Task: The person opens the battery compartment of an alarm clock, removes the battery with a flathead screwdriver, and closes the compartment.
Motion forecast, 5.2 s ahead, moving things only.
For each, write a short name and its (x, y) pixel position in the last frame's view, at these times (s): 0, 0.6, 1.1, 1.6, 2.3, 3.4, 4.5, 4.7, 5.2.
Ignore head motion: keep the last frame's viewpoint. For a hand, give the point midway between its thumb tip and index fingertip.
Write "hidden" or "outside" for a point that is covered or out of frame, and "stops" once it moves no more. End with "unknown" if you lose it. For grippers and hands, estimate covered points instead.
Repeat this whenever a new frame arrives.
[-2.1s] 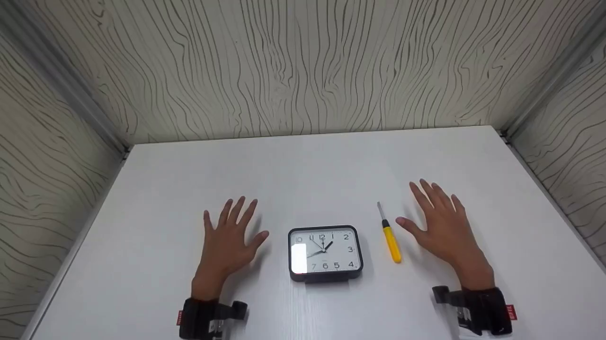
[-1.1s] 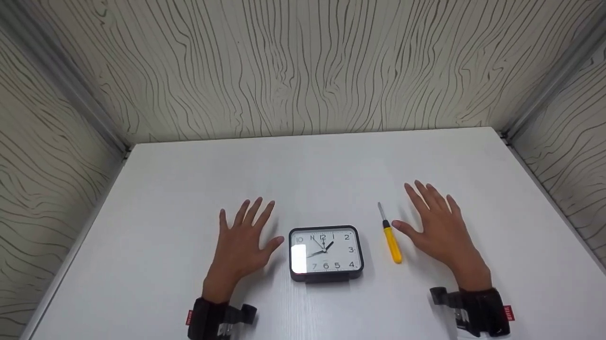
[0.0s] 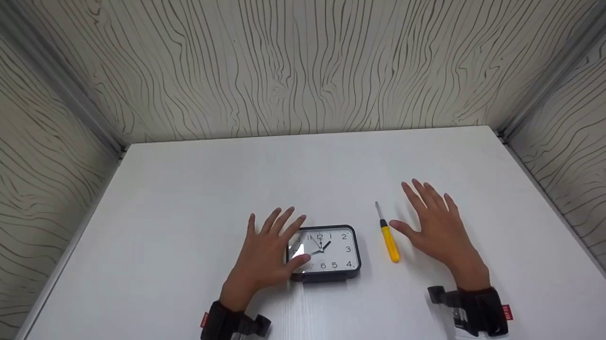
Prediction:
left hand: (314, 242) (327, 254) (339, 265) (345, 270) (344, 268) (342, 267) (341, 261) (342, 260) (337, 255)

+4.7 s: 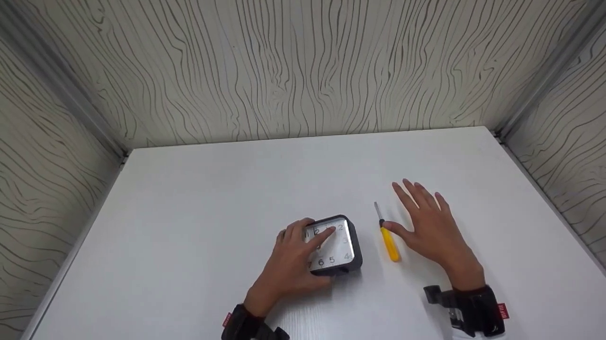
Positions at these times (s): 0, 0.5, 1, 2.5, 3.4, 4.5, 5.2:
left hand: (341, 260) (337, 255) (332, 249) (328, 244) (330, 245) (332, 248) (325, 244)

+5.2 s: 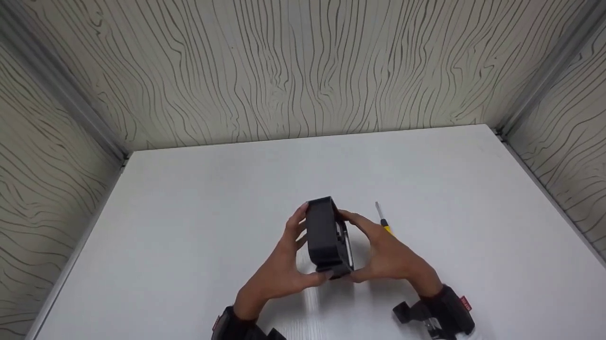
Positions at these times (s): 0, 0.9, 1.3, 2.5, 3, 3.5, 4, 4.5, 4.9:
black alarm clock: (329, 239) (331, 237) (332, 238) (334, 245) (334, 247) (333, 251) (333, 254) stops
left hand: (326, 245) (320, 243) (318, 244) (319, 250) (319, 251) (319, 254) (321, 257) (321, 260) (323, 261)
right hand: (346, 252) (355, 246) (358, 245) (355, 250) (355, 251) (353, 254) (352, 258) stops

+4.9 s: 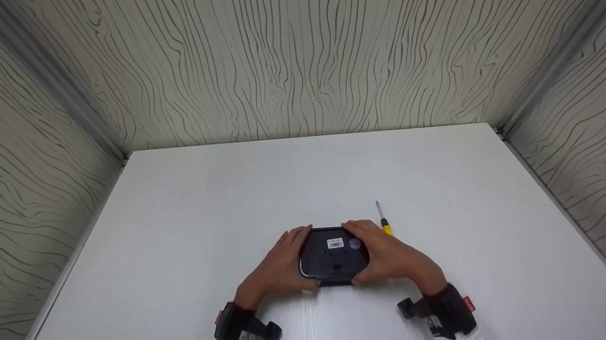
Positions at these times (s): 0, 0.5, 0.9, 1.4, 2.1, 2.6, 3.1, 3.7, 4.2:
right hand: (354, 259) (353, 260) (354, 260) (354, 259) (352, 258) (340, 257) (341, 262) (344, 266) (346, 273)

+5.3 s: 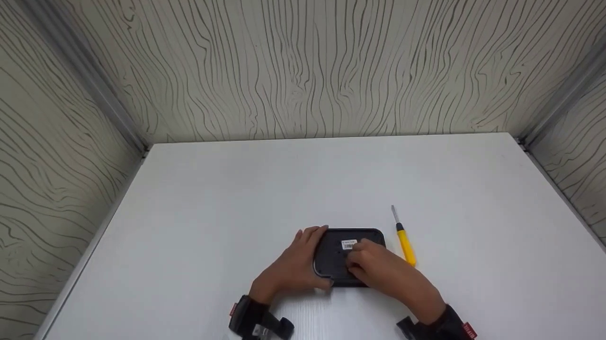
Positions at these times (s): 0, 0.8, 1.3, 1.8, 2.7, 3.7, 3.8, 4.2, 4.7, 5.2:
small black battery cover: (344, 263) (344, 264) (343, 264) (344, 264) (343, 261) (351, 256) (354, 256) (373, 251) (396, 243) (413, 239)
right hand: (356, 277) (359, 275) (359, 275) (359, 275) (360, 271) (370, 272) (373, 272) (390, 263) (409, 258) (427, 253)

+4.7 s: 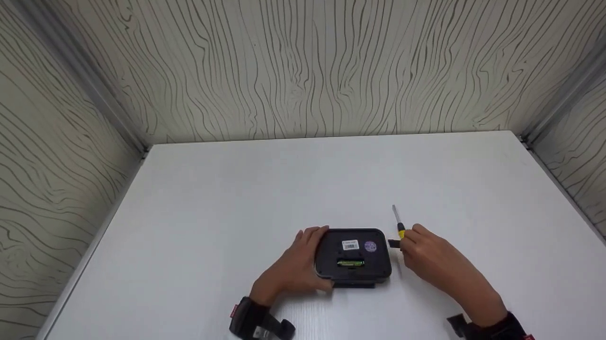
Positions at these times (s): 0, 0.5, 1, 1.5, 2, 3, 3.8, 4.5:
small black battery cover: (397, 244) (415, 239) (431, 236) (440, 239) (444, 239) (449, 238) (457, 238) (464, 239)
right hand: (410, 259) (429, 254) (446, 252) (455, 253) (458, 254) (452, 241) (426, 241) (411, 250)

